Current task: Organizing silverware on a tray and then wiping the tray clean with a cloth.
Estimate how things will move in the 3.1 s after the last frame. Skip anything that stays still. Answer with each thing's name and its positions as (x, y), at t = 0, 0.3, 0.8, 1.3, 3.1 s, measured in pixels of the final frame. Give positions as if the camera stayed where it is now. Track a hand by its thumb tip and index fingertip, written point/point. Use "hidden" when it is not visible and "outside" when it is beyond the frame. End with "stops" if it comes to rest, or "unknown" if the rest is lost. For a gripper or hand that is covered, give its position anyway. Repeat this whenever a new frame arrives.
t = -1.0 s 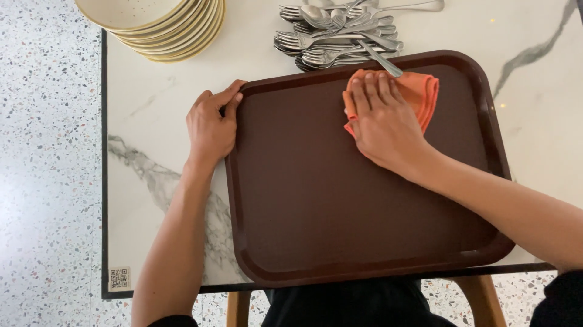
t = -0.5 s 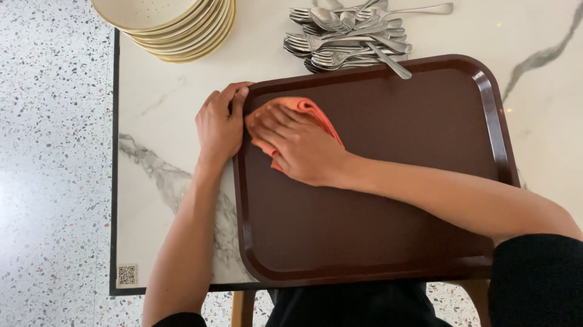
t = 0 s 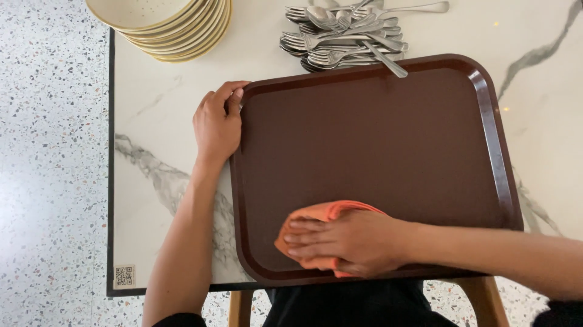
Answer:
orange cloth: (328, 236) (381, 161) (340, 217) (439, 141) (497, 154)
right hand: (329, 268)/(294, 251) (356, 194)/(334, 156) (334, 254)/(298, 226) (394, 151)/(406, 106) (529, 141)/(530, 133)

